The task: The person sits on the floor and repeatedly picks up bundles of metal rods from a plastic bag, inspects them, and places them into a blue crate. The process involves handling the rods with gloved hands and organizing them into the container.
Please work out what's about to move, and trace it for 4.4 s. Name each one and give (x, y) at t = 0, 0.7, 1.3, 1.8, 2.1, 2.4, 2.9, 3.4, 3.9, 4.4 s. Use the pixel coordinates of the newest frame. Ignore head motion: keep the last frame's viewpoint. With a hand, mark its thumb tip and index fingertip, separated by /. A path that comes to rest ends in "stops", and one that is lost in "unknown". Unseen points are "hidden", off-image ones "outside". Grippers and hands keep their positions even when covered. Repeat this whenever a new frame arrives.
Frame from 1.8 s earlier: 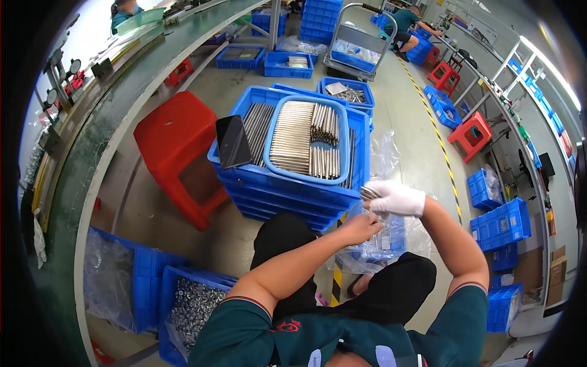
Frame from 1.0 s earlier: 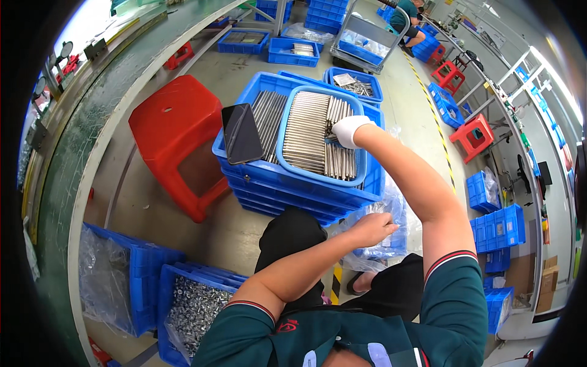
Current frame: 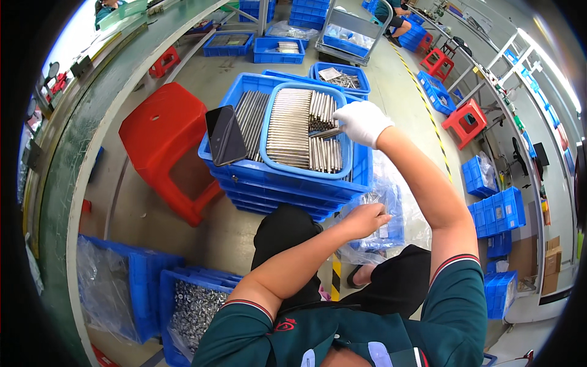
left hand: (390, 218)/(380, 219) (390, 218)/(381, 218) (390, 217)/(381, 216) (390, 217)/(381, 217) (391, 219)/(381, 220) (386, 220)/(380, 218) (389, 207)/(386, 209) (388, 219)/(385, 220) stops
right hand: (347, 125)/(341, 124) (333, 125)/(335, 127) (337, 136)/(339, 136) (344, 132)/(337, 129) (356, 128)/(352, 123) (398, 169)/(397, 170) (380, 238)/(381, 235) (362, 218)/(363, 212) (356, 207)/(367, 201) (357, 209)/(366, 203)

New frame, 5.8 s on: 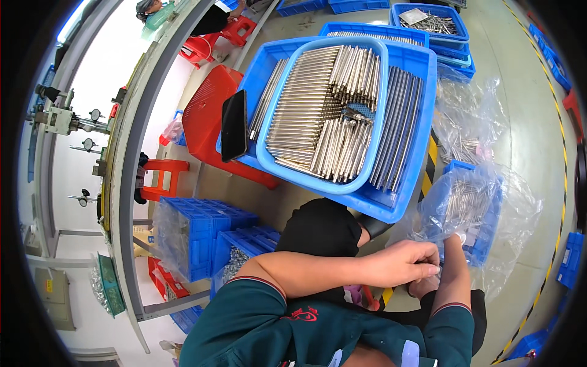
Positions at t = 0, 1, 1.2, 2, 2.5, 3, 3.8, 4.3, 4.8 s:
bundle of metal rods: (456, 223) (489, 256) (466, 273) (456, 246) (459, 246) (448, 250) (449, 261) (445, 263) (439, 268)
left hand: (434, 272)/(430, 269) (445, 251)/(446, 248) (443, 253)/(448, 251) (440, 247)/(442, 243) (437, 232)/(439, 231) (439, 241)/(436, 240) (440, 241)/(438, 242) (435, 251)/(436, 245) (434, 243)/(434, 242)
right hand: (463, 213)/(472, 207) (485, 265)/(481, 277) (460, 284)/(458, 286) (450, 259)/(457, 254) (454, 262)/(459, 256) (446, 266)/(455, 262) (442, 273)/(438, 276) (439, 273)/(436, 277) (434, 277)/(429, 283)

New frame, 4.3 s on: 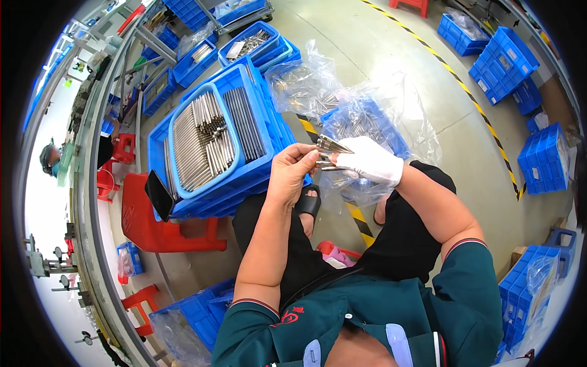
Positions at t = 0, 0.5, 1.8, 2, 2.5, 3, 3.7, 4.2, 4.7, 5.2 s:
bundle of metal rods: (333, 152) (330, 157) (329, 167) (328, 167) (328, 173) (331, 167) (351, 137) (335, 152) (349, 165) (322, 180)
left hand: (316, 152)/(317, 151) (307, 147)/(312, 149) (315, 156)/(316, 157) (312, 156)/(313, 157) (314, 157)/(315, 156) (298, 142)/(305, 145) (319, 137)/(334, 133) (330, 140)/(341, 133) (334, 125)/(332, 129) (326, 148)/(324, 154)
right hand: (333, 160)/(341, 167) (330, 162)/(338, 173) (326, 169)/(340, 177) (326, 170)/(341, 178) (325, 176)/(343, 185) (329, 174)/(342, 183) (337, 124)/(336, 130) (325, 118)/(322, 122) (341, 152)/(341, 167) (319, 178)/(320, 190)

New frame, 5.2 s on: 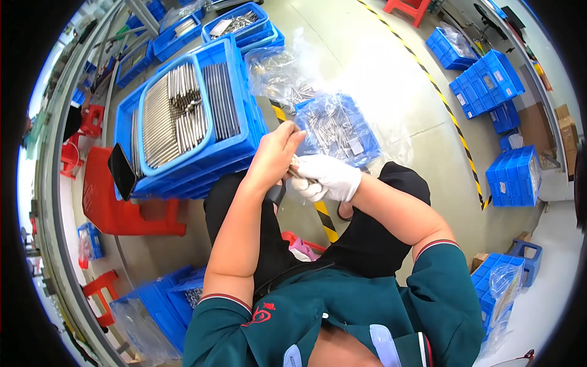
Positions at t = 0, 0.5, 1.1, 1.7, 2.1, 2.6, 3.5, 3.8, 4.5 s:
bundle of metal rods: (294, 168) (293, 150) (310, 130) (311, 128) (311, 127) (307, 128) (309, 128) (309, 126) (309, 134)
left hand: (303, 135)/(299, 141) (279, 122)/(284, 133) (277, 124)/(287, 133) (277, 127)/(288, 135) (279, 129)/(290, 135) (283, 131)/(290, 136) (286, 139)/(291, 135) (291, 137)/(295, 134) (287, 133)/(288, 139)
right hand: (292, 165)/(292, 178) (301, 160)/(298, 171) (312, 138)/(310, 146) (311, 139)/(314, 143) (314, 138)/(315, 143) (310, 136)/(317, 135) (311, 138)/(318, 134) (313, 136)/(319, 133) (312, 142)/(320, 141)

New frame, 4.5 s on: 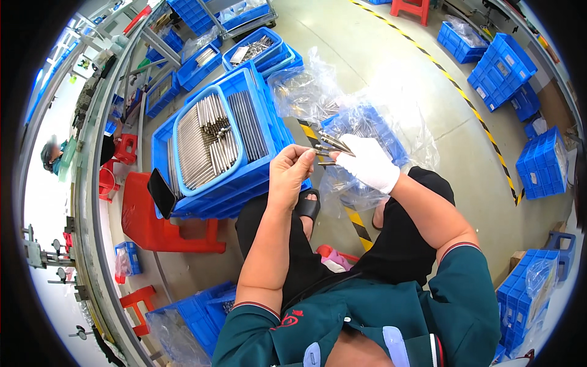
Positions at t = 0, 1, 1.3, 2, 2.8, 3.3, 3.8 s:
bundle of metal rods: (331, 149) (328, 156) (327, 158) (331, 167) (332, 169) (329, 174) (328, 181)
left hand: (311, 150)/(313, 155) (310, 153)/(311, 158) (312, 155)/(312, 160) (308, 152)/(310, 160) (309, 156)/(310, 157) (316, 162)/(315, 163) (313, 163)/(314, 164)
right hand: (334, 155)/(343, 154) (332, 163)/(340, 161) (331, 166)/(339, 163) (329, 163)/(337, 175) (330, 169)/(337, 179) (326, 174)/(337, 185) (325, 181)/(342, 194)

